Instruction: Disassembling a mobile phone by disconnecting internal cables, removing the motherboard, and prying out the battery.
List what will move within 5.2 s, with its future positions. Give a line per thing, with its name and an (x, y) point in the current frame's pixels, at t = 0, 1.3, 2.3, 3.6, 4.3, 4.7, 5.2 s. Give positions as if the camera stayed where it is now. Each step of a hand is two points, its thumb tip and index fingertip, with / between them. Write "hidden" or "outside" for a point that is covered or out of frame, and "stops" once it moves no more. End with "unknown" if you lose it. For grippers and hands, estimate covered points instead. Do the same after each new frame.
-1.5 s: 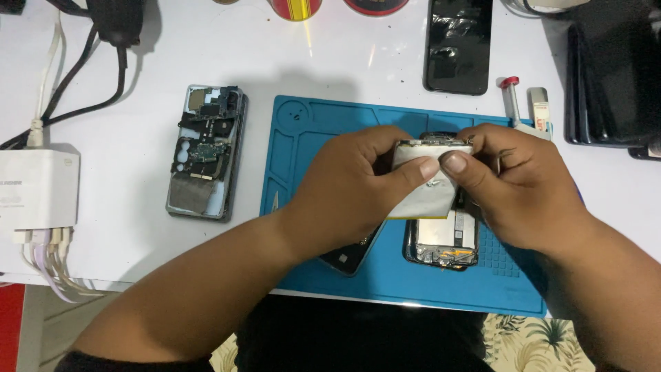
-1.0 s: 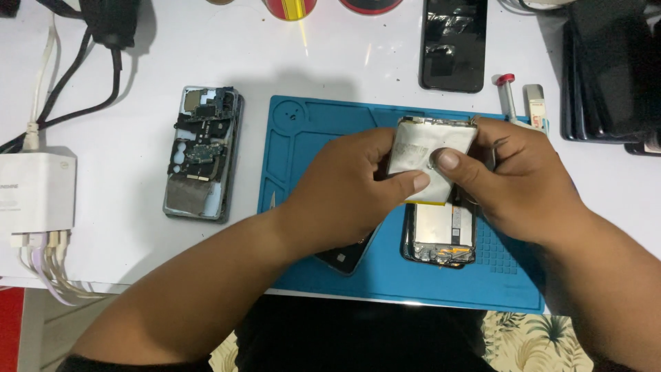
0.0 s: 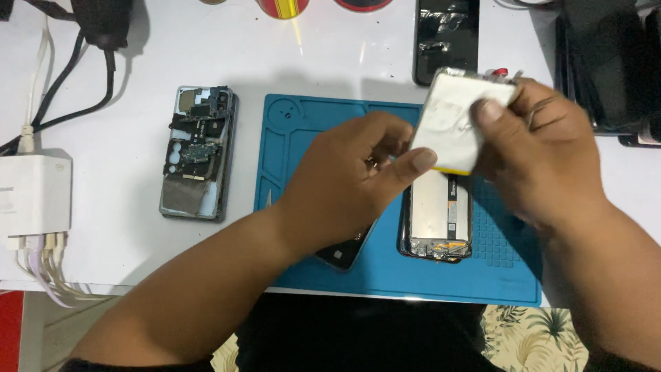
silver phone battery with yellow edge: (462, 122) (486, 86) (504, 83) (502, 82) (456, 128) (424, 157) (417, 158)
gray phone midframe: (437, 198) (437, 198) (452, 198) (424, 157) (375, 119) (393, 122) (406, 128)
metal tweezers: (537, 111) (568, 79) (597, 74) (598, 74) hidden hidden hidden
left hand: (427, 159)/(412, 150) (370, 167)/(368, 147) (423, 165)/(429, 120) (381, 109)/(386, 71) (371, 101)/(395, 85) (370, 96)/(415, 88) (407, 139)/(417, 95)
right hand: (483, 110)/(472, 106) (519, 65)/(517, 91) (552, 53)/(536, 76) (550, 57)/(543, 71) (490, 99)/(489, 115) (450, 133)/(446, 134) (443, 138)/(457, 132)

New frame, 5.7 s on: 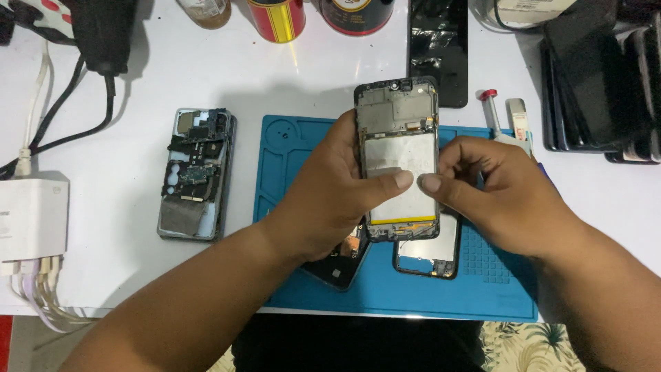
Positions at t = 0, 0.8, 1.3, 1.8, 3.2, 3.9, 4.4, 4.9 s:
silver phone battery with yellow edge: (401, 178) (394, 174) (402, 166) (398, 177) (322, 124) (317, 115) (395, 185) (398, 204)
gray phone midframe: (399, 159) (391, 155) (398, 149) (393, 158) (314, 110) (309, 100) (396, 165) (402, 186)
motherboard with copper shielding: (351, 242) (351, 242) (351, 242) (351, 242) (351, 242) (395, 257) (482, 101) (472, 103)
left hand: (409, 175)/(399, 121) (389, 145)/(389, 118) (399, 173)/(368, 93) (403, 167)/(391, 125) (304, 91)/(305, 64) (311, 92)/(307, 63) (394, 163)/(402, 140) (396, 181)/(406, 172)
right hand: (425, 181)/(442, 192) (414, 198)/(416, 180) (414, 185)/(425, 176) (417, 187)/(420, 177) (373, 225)/(375, 174) (361, 268)/(364, 257) (519, 98)/(537, 99) (514, 96)/(519, 99)

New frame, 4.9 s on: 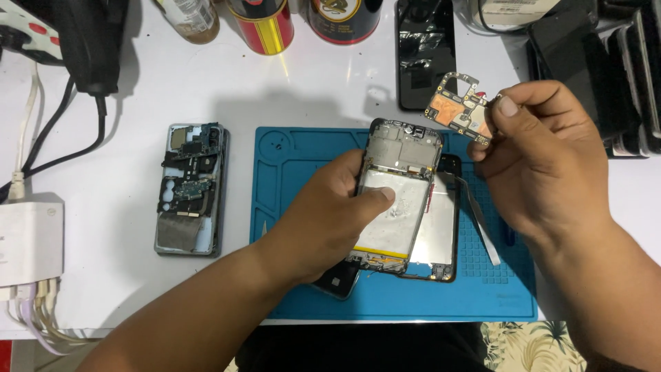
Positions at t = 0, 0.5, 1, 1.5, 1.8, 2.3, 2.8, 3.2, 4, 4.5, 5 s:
silver phone battery with yellow edge: (393, 214) (319, 155) (297, 176) (304, 185) (301, 190) (291, 184) stops
gray phone midframe: (396, 196) (317, 135) (297, 160) (304, 172) (302, 176) (297, 173) stops
motherboard with copper shielding: (461, 110) (465, 105) (451, 118) (426, 137) (425, 139) (396, 177) (329, 113) (363, 130) (405, 189) (407, 194) (403, 205)
small black camera module: hidden hidden (370, 209) (370, 209) (370, 209) (370, 209) (370, 209) (375, 205) (444, 166) (436, 175) (414, 193)
left hand: (390, 190)/(400, 180) (316, 130)/(314, 94) (288, 157)/(274, 113) (302, 159)/(270, 159) (304, 164)/(268, 170) (385, 185)/(388, 161) (315, 121)/(315, 118) (345, 135)/(350, 128) (396, 192)/(401, 181) (395, 186)/(407, 190) (402, 200)/(405, 212)
right hand: (501, 102)/(506, 105) (498, 99)/(507, 105) (484, 112)/(493, 113) (457, 128)/(467, 127) (455, 129)/(466, 127) (421, 164)/(423, 151) (366, 229)/(363, 206) (377, 206)/(372, 202) (449, 172)/(446, 155) (438, 183)/(436, 162) (418, 204)/(413, 186)

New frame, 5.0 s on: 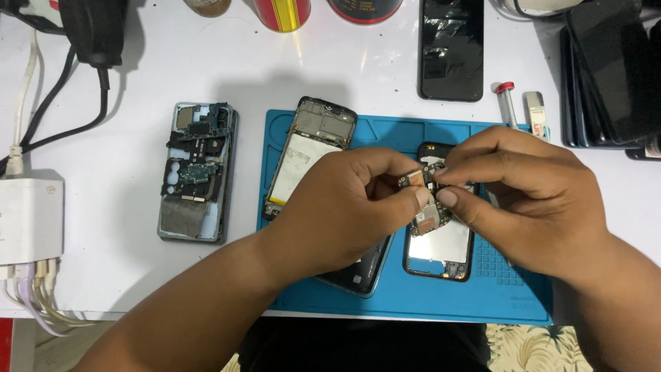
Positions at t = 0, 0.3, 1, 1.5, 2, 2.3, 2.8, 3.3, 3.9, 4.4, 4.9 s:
motherboard with copper shielding: (427, 198) (425, 196) (434, 194) (437, 198) (436, 198) (437, 198) (440, 199) (439, 200) (443, 205) (443, 208) (441, 201)
left hand: (427, 193)/(429, 206) (424, 194)/(412, 209) (432, 193)/(439, 187) (438, 195)/(445, 170) (428, 192)/(446, 168) (427, 193)/(438, 191) (433, 195)/(432, 196) (431, 194)/(427, 203) (429, 197)/(422, 208) (433, 201)/(425, 211) (431, 193)/(436, 191)
right hand: (441, 198)/(438, 178) (439, 198)/(436, 178) (449, 195)/(462, 162) (451, 191)/(467, 160) (448, 192)/(464, 161) (449, 190)/(467, 164) (449, 191)/(463, 163) (446, 192)/(458, 168) (475, 177)/(462, 159) (450, 194)/(457, 163) (448, 188)/(459, 157)

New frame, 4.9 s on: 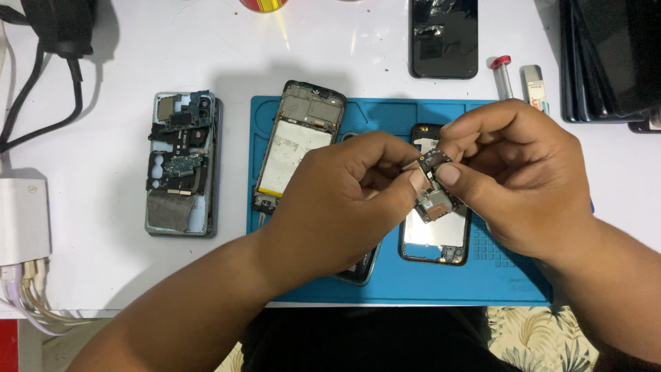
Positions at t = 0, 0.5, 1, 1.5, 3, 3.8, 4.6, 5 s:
motherboard with copper shielding: (432, 184) (424, 186) (421, 186) (418, 177) (421, 170) (439, 167) stops
left hand: (420, 175)/(425, 174) (414, 191)/(411, 184) (412, 191)/(408, 186) (411, 174)/(414, 175) (417, 174)/(417, 169) (421, 180)/(431, 178) (418, 173)/(425, 178) (422, 179)/(421, 187)
right hand: (439, 169)/(450, 136) (438, 175)/(452, 143) (439, 177)/(452, 145) (443, 172)/(435, 148) (434, 184)/(425, 161) (438, 169)/(440, 174) (439, 168)/(438, 163) (437, 169)/(443, 173)

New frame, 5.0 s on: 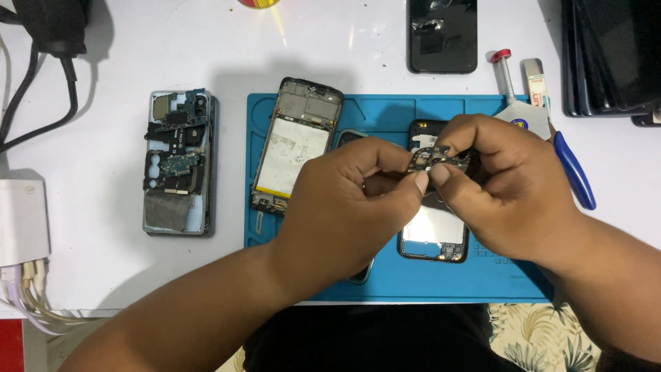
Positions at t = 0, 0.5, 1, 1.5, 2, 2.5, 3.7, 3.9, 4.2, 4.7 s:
motherboard with copper shielding: (439, 163) (425, 165) (419, 169) (422, 150) (420, 151) stops
orange flex cable: hidden hidden (329, 224) (329, 224) (329, 224) (329, 224) (369, 205) stops
small black camera module: (437, 156) (415, 151) (408, 156) (415, 134) (411, 135) (412, 136) (409, 139) (409, 139) (409, 139) (416, 138)
left hand: (418, 178)/(417, 186) (406, 163)/(401, 176) (409, 171)/(396, 179) (357, 171)/(350, 151) (361, 170)/(371, 166) (346, 225)/(337, 189) (330, 211)/(333, 211) (327, 213)/(332, 211) (341, 214)/(341, 215) (386, 145)/(393, 132)
right hand: (434, 167)/(440, 172) (434, 164)/(423, 171) (423, 170)/(416, 171) (431, 140)/(427, 152) (425, 141)/(422, 153) (425, 145)/(423, 156) (422, 148)/(419, 153) (421, 148)/(419, 153) (423, 148)/(419, 153) (429, 150)/(427, 157)

